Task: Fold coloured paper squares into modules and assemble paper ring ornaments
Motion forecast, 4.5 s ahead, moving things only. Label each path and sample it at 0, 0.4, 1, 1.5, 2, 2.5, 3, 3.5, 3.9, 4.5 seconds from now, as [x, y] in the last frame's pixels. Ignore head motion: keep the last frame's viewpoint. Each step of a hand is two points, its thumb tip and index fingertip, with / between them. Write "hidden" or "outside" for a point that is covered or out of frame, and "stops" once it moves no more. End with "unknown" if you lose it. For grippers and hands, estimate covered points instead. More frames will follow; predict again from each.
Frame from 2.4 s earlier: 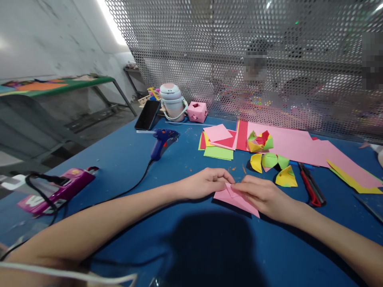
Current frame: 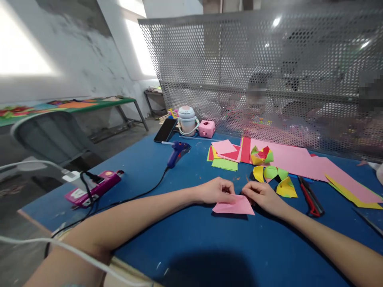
pink folded paper: [235, 206] [236, 205] [237, 190] [238, 193] [239, 196] stops
left hand: [239, 202]/[232, 201] [240, 203]/[234, 201] [232, 187]/[227, 184] [234, 188]/[230, 187] [234, 189]/[228, 190] [233, 190]/[228, 190] [233, 190]/[233, 189] [235, 189]/[232, 193] [234, 190]/[233, 191] [237, 189]/[235, 192]
right hand: [242, 190]/[246, 199] [240, 200]/[243, 207] [247, 181]/[246, 192] [242, 187]/[245, 188] [241, 183]/[244, 184] [244, 190]/[243, 191] [246, 191]/[240, 191] [242, 190]/[244, 195] [245, 193]/[239, 192] [244, 194]/[238, 194]

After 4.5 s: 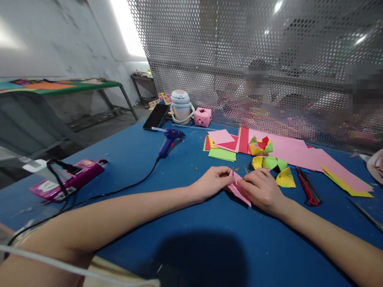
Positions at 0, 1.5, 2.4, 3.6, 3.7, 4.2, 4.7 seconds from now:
right hand: [243, 185]/[237, 185] [245, 185]/[240, 185] [245, 184]/[240, 179] [240, 184]/[240, 190] [239, 185]/[240, 192] [241, 181]/[239, 187] [243, 180]/[237, 185]

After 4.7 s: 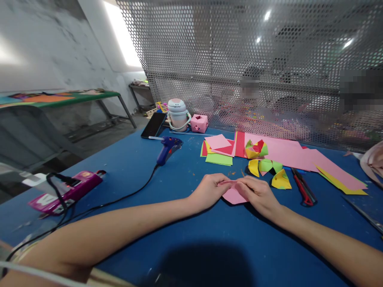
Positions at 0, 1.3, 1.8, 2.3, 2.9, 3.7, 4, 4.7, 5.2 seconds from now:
left hand: [232, 184]/[233, 189] [233, 183]/[229, 189] [231, 176]/[231, 186] [233, 182]/[233, 185] [230, 178]/[237, 184] [233, 179]/[233, 189] [232, 180]/[230, 191] [234, 184]/[234, 189] [229, 190]/[226, 194]

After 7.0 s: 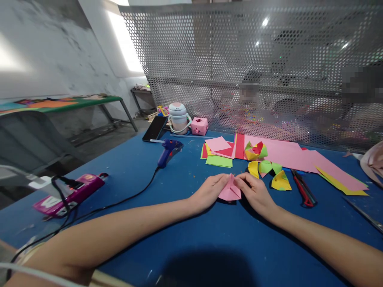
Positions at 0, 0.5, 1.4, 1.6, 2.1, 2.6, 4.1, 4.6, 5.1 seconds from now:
left hand: [231, 176]/[236, 183] [233, 178]/[241, 177] [232, 177]/[238, 184] [233, 179]/[237, 187] [234, 179]/[240, 186] [231, 179]/[233, 188] [231, 178]/[234, 186] [232, 181]/[237, 188] [234, 184]/[232, 198]

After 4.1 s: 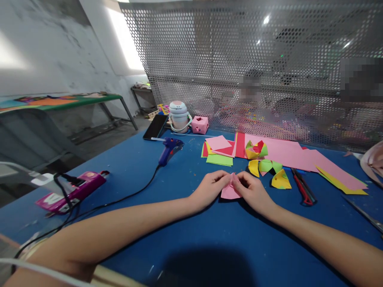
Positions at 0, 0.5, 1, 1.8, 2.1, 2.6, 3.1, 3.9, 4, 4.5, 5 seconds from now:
pink folded paper: [230, 189] [231, 190] [233, 195] [230, 187] [231, 186] [231, 188] [230, 189] [233, 201] [232, 201] [231, 194] [229, 191]
left hand: [232, 177]/[235, 184] [233, 179]/[238, 186] [234, 183]/[232, 196] [232, 174]/[237, 181] [230, 173]/[232, 183] [232, 173]/[231, 185] [230, 175]/[230, 185] [231, 185]/[231, 194] [232, 185]/[231, 194] [232, 181]/[235, 182] [231, 183]/[232, 184]

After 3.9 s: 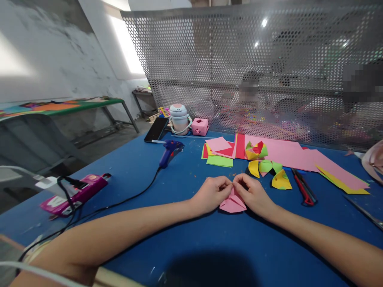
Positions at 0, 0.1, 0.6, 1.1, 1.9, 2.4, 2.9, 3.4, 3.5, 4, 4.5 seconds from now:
pink folded paper: [233, 202] [233, 202] [231, 195] [229, 192] [226, 181] [224, 177] [226, 176] [226, 177] [226, 178] hidden hidden
yellow folded paper module: [254, 167] [254, 167] [254, 167] [254, 167] [247, 165] [233, 183] [232, 184] [234, 182] [234, 182] [232, 181] [230, 184]
left hand: [231, 186]/[231, 195] [232, 186]/[231, 195] [231, 182]/[235, 183] [231, 184]/[233, 185] [224, 179]/[229, 176] [231, 179]/[238, 178] [225, 181]/[235, 169] [235, 193]/[241, 172] [235, 193]/[241, 173] [235, 185]/[239, 175] [231, 181]/[236, 176]
right hand: [234, 184]/[234, 188] [235, 183]/[234, 188] [233, 183]/[235, 189] [237, 183]/[236, 191] [251, 161]/[247, 160] [234, 180]/[235, 178] [233, 179]/[241, 189] [235, 178]/[235, 184] [234, 179]/[235, 186] [233, 180]/[238, 189] [234, 180]/[235, 182]

